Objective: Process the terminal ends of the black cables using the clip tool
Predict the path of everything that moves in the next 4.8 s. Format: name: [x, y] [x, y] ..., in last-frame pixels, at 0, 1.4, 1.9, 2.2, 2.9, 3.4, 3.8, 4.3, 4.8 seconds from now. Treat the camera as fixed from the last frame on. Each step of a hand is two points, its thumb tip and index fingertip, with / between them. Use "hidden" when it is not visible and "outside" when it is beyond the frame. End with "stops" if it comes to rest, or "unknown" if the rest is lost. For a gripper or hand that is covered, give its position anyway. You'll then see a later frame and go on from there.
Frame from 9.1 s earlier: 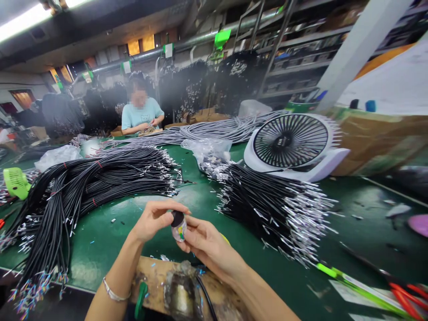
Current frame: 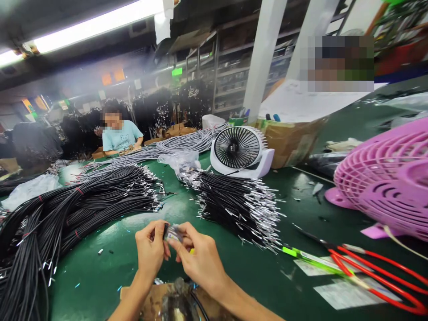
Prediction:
small clear bottle: [175, 235] [283, 162] [283, 135] hidden hidden hidden hidden hidden hidden
black bottle cap with applicator: [165, 232] [275, 150] hidden hidden hidden hidden hidden hidden hidden
yellow plastic cup: [192, 253] [192, 253] [192, 253] [192, 253] [194, 252] [229, 247] [311, 212] [285, 182] [295, 186]
left hand: [164, 221]/[172, 229] [178, 229]/[180, 235] unknown
right hand: [167, 233]/[171, 238] [288, 155]/[275, 155] [278, 129]/[279, 129] [267, 136]/[270, 136] [206, 274]/[193, 270] [241, 261]/[231, 257] [307, 219]/[305, 218] [278, 182]/[279, 180] [316, 260]/[313, 246]

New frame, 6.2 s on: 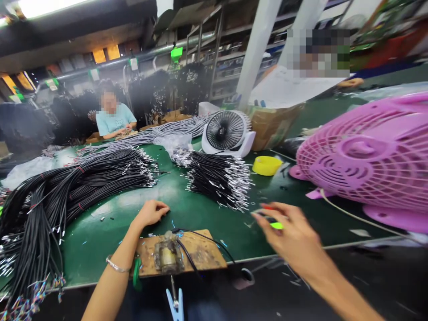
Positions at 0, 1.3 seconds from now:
green utility knife: [277, 226] [263, 130]
right hand: [255, 214]/[252, 214] [252, 128]/[255, 127]

